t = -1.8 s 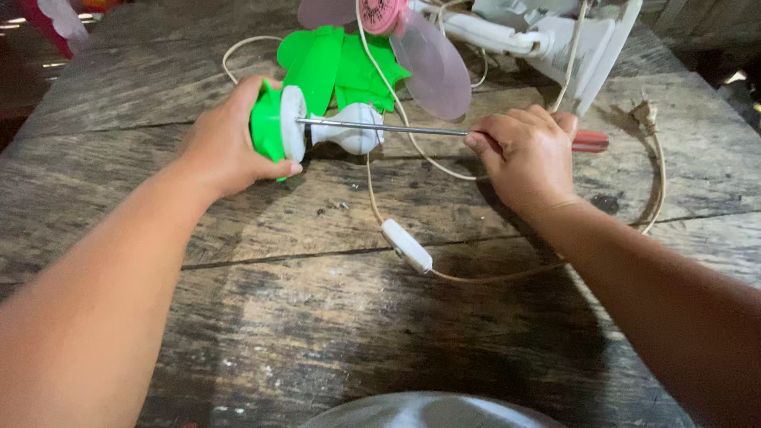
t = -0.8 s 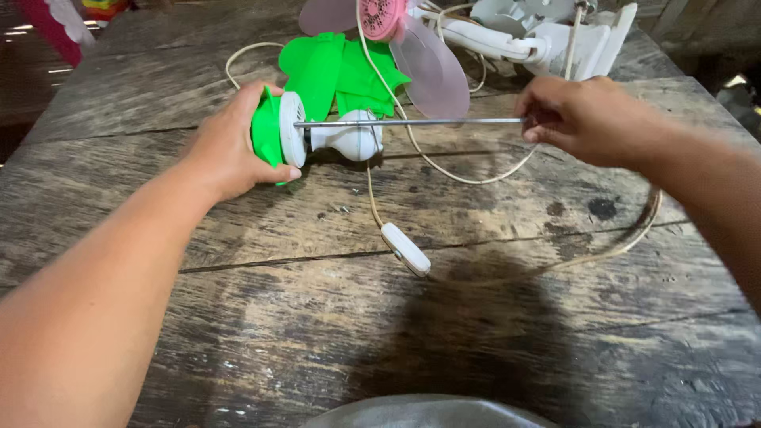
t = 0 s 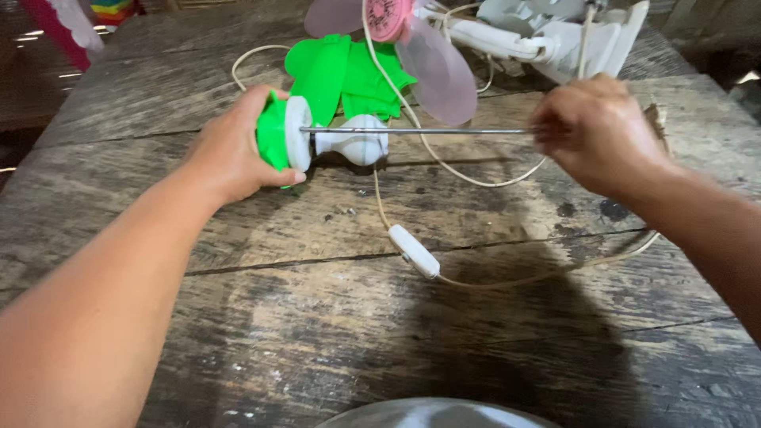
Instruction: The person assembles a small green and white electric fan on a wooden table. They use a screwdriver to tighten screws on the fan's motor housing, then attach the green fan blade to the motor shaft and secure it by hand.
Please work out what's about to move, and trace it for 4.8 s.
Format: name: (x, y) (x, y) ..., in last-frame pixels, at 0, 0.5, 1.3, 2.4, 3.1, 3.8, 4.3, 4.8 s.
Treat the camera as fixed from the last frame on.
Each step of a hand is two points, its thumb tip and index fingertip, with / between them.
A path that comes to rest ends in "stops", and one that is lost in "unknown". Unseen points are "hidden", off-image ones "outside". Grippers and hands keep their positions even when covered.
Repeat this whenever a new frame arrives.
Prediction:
right hand: (539, 140)/(539, 127) (552, 154)/(542, 138) (547, 147)/(542, 137) (528, 161)/(550, 135) (543, 160)/(539, 147) (547, 134)/(541, 131) (543, 150)/(542, 130) (537, 143)/(551, 114)

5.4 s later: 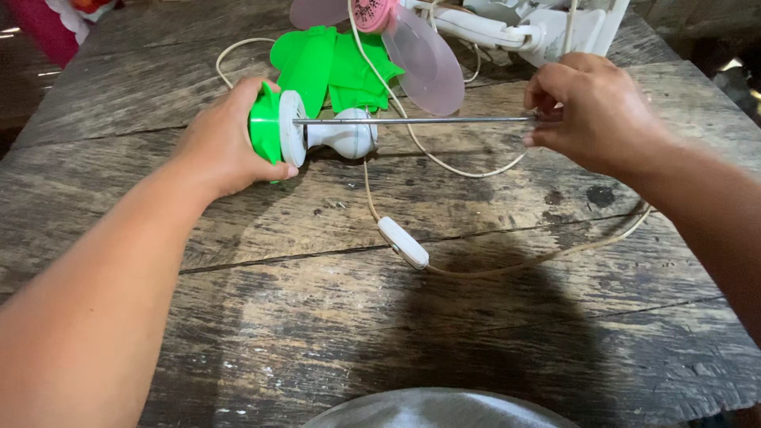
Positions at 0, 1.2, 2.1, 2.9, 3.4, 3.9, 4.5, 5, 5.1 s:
right hand: (523, 144)/(541, 114) (539, 140)/(529, 120) (546, 141)/(537, 119) (548, 126)/(532, 112) (540, 131)/(540, 108) (538, 141)/(539, 124) (528, 138)/(542, 145) (517, 148)/(553, 110) (518, 151)/(544, 124)

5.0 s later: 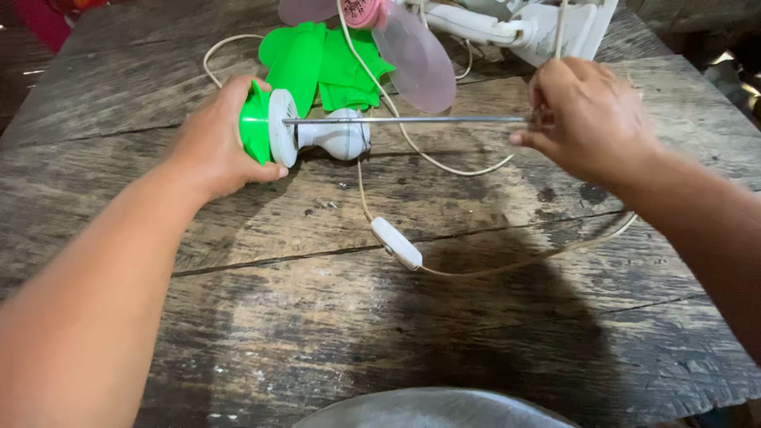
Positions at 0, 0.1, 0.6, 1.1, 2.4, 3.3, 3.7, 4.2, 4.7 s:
long screwdriver with red handle: (452, 119) (452, 118) (451, 121) (452, 124) (451, 126) (453, 117) (453, 118) (473, 129) (490, 163)
right hand: (508, 145)/(543, 107) (509, 148)/(535, 121) (521, 143)/(531, 116) (526, 143)/(513, 117) (522, 149)/(523, 128) (522, 132)/(524, 115) (515, 142)/(542, 108) (537, 154)/(566, 125) (533, 182)/(551, 159)

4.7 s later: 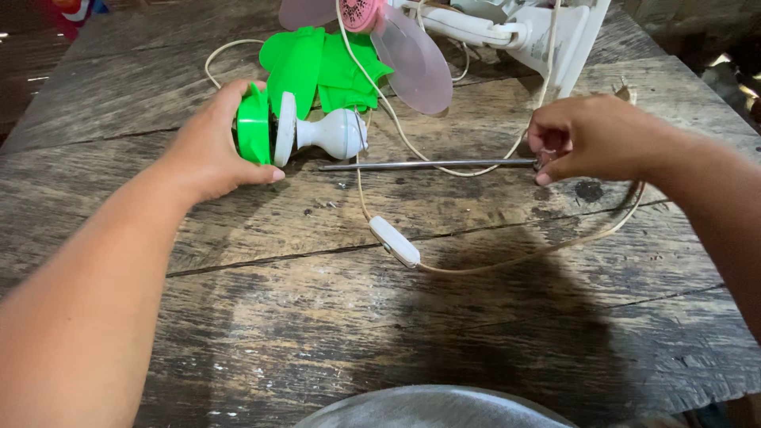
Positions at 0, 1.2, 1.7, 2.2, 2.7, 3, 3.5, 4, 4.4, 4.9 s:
long screwdriver with red handle: (487, 163) (522, 153) stops
green and white fan motor housing: (287, 128) (303, 136) (309, 141) (308, 139) (312, 139) (311, 141) (310, 136) (311, 139) (302, 128) (289, 128)
left hand: (281, 181)/(259, 85) (292, 184)/(271, 96) (300, 185)/(276, 93) (304, 187)/(282, 95) (310, 189)/(286, 96) (314, 191)/(286, 85) (319, 181)/(279, 66) (303, 187)/(282, 84) (304, 182)/(268, 90) (289, 179)/(247, 102)
right hand: (531, 183)/(549, 159) (362, 162)/(357, 100) (360, 168)/(344, 90) (318, 183)/(310, 99) (327, 179)/(316, 95) (335, 176)/(311, 94) (367, 167)/(349, 113) (351, 179)/(329, 101) (332, 161)/(309, 81) (368, 133)/(358, 74)

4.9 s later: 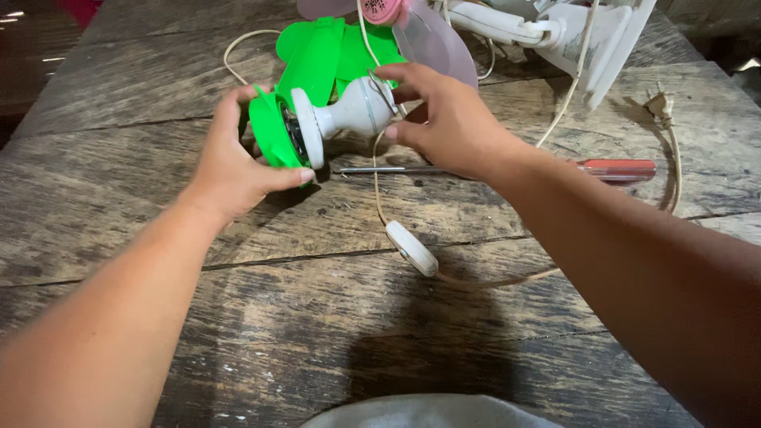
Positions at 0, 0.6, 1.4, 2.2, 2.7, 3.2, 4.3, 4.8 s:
green and white fan motor housing: (309, 126) (317, 128) (314, 120) (321, 148) (337, 150) (369, 118) (392, 116) (340, 134)
left hand: (307, 178)/(266, 96) (322, 182)/(277, 87) (286, 131)/(270, 80) (292, 121)/(290, 102) (313, 132)/(306, 103) (374, 143)/(305, 62) (392, 155)/(354, 59) (314, 167)/(309, 86)
right hand: (390, 134)/(382, 71) (370, 157)/(355, 76) (386, 58)/(383, 52) (375, 166)/(381, 75) (380, 166)/(382, 132) (403, 130)/(400, 95) (425, 138)/(417, 103) (377, 134)/(385, 84)

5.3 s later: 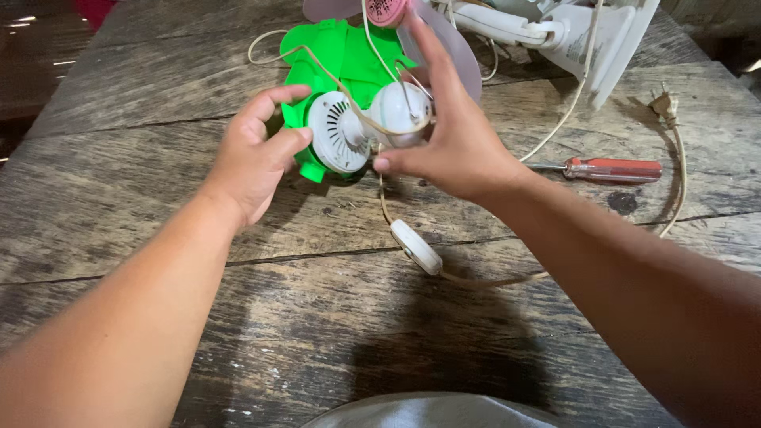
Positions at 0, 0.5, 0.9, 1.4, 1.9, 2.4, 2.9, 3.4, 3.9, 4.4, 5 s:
green and white fan motor housing: (342, 128) (343, 129) (346, 128) (349, 125) (355, 121) (367, 123) (364, 128) (354, 129) (370, 137) (372, 135) (377, 134)
left hand: (309, 135)/(308, 96) (330, 177)/(320, 90) (338, 172)/(335, 92) (345, 169)/(334, 72) (357, 167)/(354, 69) (368, 182)/(346, 75) (364, 184)/(338, 81) (359, 186)/(325, 90) (367, 197)/(349, 96) (370, 196)/(350, 96) (380, 192)/(356, 82)
right hand: (378, 167)/(410, 28) (385, 136)/(394, 84) (402, 124)/(401, 86) (420, 114)/(407, 88) (361, 145)/(380, 105) (385, 134)/(397, 102) (382, 138)/(395, 105) (371, 144)/(383, 103) (391, 154)/(403, 116) (390, 152)/(404, 114) (400, 142)/(411, 115)

